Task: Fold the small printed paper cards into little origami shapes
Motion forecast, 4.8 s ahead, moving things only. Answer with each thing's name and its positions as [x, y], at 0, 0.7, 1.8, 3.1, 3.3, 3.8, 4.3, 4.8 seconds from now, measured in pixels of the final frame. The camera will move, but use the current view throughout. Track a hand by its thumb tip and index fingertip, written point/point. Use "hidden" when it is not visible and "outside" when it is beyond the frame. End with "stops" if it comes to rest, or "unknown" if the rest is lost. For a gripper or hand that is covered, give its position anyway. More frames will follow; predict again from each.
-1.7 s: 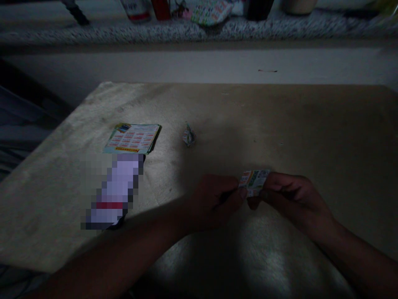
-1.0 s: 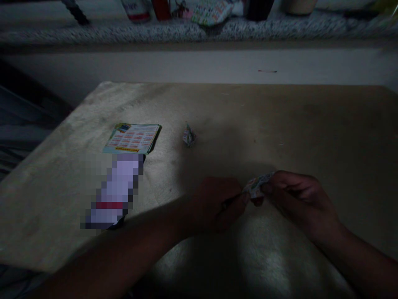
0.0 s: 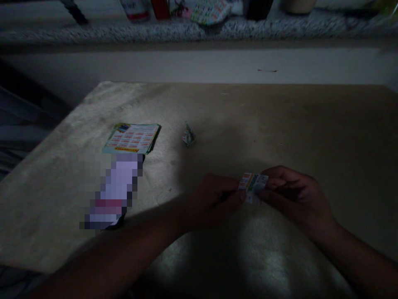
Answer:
partly folded printed paper card: [253, 186] [256, 203] [249, 207] [247, 208] [246, 215] [246, 216] [245, 223] [246, 221]
left hand: [248, 198]/[241, 208] [255, 204]/[259, 222] [254, 195]/[255, 216] [252, 196]/[240, 213] [255, 206]/[236, 218] [254, 195]/[236, 212] [255, 202]/[243, 216] [256, 200]/[243, 214]
right hand: [257, 191]/[261, 185] [255, 211]/[250, 218] [256, 209]/[255, 236] [258, 209]/[254, 221] [254, 212]/[258, 229] [257, 213]/[259, 229] [257, 215]/[262, 235] [260, 218]/[262, 234]

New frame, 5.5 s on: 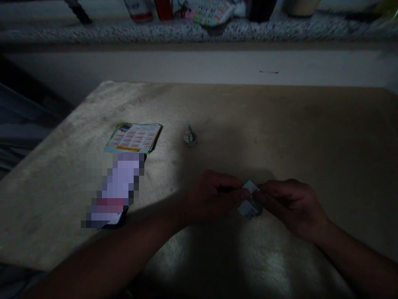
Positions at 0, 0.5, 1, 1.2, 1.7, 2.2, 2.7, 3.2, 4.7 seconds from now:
partly folded printed paper card: [250, 200] [251, 193] [248, 186] [246, 185] [245, 188] [242, 192] [242, 188] stops
left hand: [251, 195]/[243, 207] [251, 188]/[245, 196] [253, 197]/[250, 196] [251, 199]/[243, 195] [240, 180]/[238, 168] [237, 187]/[238, 174] [238, 199]/[235, 189] [239, 194]/[236, 189] [235, 180]/[230, 180]
right hand: [255, 199]/[256, 212] [256, 192]/[256, 202] [256, 188]/[255, 195] [254, 192]/[252, 187] unknown

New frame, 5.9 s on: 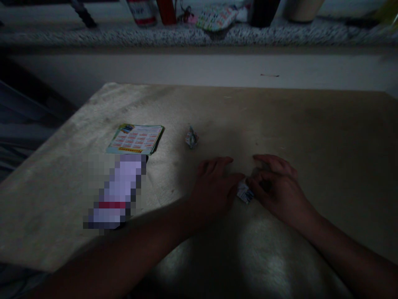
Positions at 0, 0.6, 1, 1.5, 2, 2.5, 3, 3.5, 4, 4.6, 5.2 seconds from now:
partly folded printed paper card: [245, 191] [246, 190] [246, 187] [247, 186] [243, 178] [242, 177] [245, 179] [246, 181] [252, 198] [255, 215] [255, 216]
left hand: [236, 185]/[243, 178] [235, 196]/[244, 179] [238, 194]/[244, 180] [242, 187]/[246, 184] [246, 188]/[243, 191] [251, 190]/[248, 195] [255, 195]/[251, 199] [258, 195]/[255, 194] [247, 198]/[251, 195] [248, 205]/[250, 202] [246, 206]/[250, 203]
right hand: [251, 180]/[255, 189] [259, 188]/[253, 183] [257, 190]/[249, 179] [254, 191]/[249, 188] [257, 192]/[257, 178] [253, 195]/[253, 185] [252, 200]/[255, 198] [255, 201]/[253, 189] [258, 202]/[255, 193] [261, 216]/[253, 211] [260, 210]/[258, 212]

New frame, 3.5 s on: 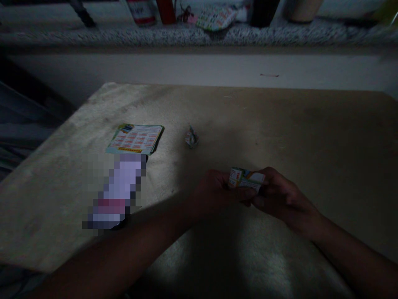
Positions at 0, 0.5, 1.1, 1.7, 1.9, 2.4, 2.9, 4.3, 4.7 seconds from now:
partly folded printed paper card: [246, 181] [253, 198] [256, 214] [256, 216] [254, 212] [256, 217] [255, 201] [255, 200] [258, 204]
left hand: [258, 194]/[255, 194] [248, 198]/[252, 194] [248, 205]/[251, 201] [246, 205]/[251, 202] [242, 203]/[249, 198] [249, 204]/[257, 197] [255, 204]/[248, 201] [254, 198]/[249, 205] [255, 203]/[244, 212]
right hand: [255, 201]/[253, 189] [259, 201]/[255, 193] [261, 215]/[253, 211] [260, 209]/[258, 211] [262, 212]/[260, 205] [255, 202]/[265, 224] [258, 199]/[264, 214] [259, 196]/[266, 212] [261, 200]/[269, 216]

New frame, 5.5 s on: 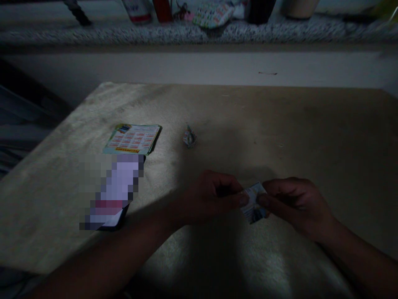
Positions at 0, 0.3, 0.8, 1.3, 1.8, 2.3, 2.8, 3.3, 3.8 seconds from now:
partly folded printed paper card: [254, 203] [257, 198] [258, 200] [258, 199] [251, 205] [251, 198] [246, 195] [245, 197] [243, 193]
left hand: [251, 202]/[241, 208] [253, 200]/[245, 204] [254, 200]/[246, 204] [254, 200]/[247, 203] [253, 192]/[247, 199] [256, 200]/[248, 198] [252, 200]/[245, 205] [255, 200]/[251, 206] [251, 192]/[246, 196]
right hand: [257, 199]/[264, 214] [253, 200]/[251, 207] [255, 201]/[252, 207] [253, 201]/[251, 209] [248, 205]/[252, 217] [254, 197]/[256, 208] [252, 199]/[255, 209] [253, 198]/[261, 211] [258, 195]/[259, 206]

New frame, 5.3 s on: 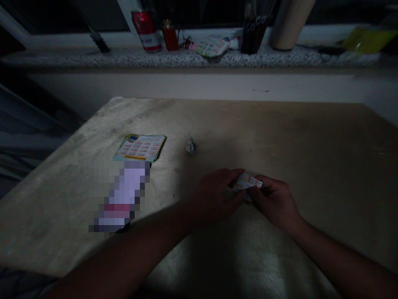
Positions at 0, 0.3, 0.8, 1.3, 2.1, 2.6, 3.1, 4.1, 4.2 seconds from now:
left hand: [245, 194]/[244, 174] [248, 199]/[247, 177] [246, 197]/[239, 178] [249, 202]/[244, 185] [245, 193]/[242, 177] [243, 190]/[239, 175] [243, 190]/[236, 177] [238, 186]/[244, 178] [239, 187]/[245, 179]
right hand: [244, 188]/[246, 194] [245, 187]/[248, 191] [245, 188]/[245, 192] [246, 190]/[245, 193] [245, 188]/[247, 193] [243, 189]/[244, 191] [244, 191]/[245, 191] [253, 185]/[254, 184] [253, 186]/[253, 183]

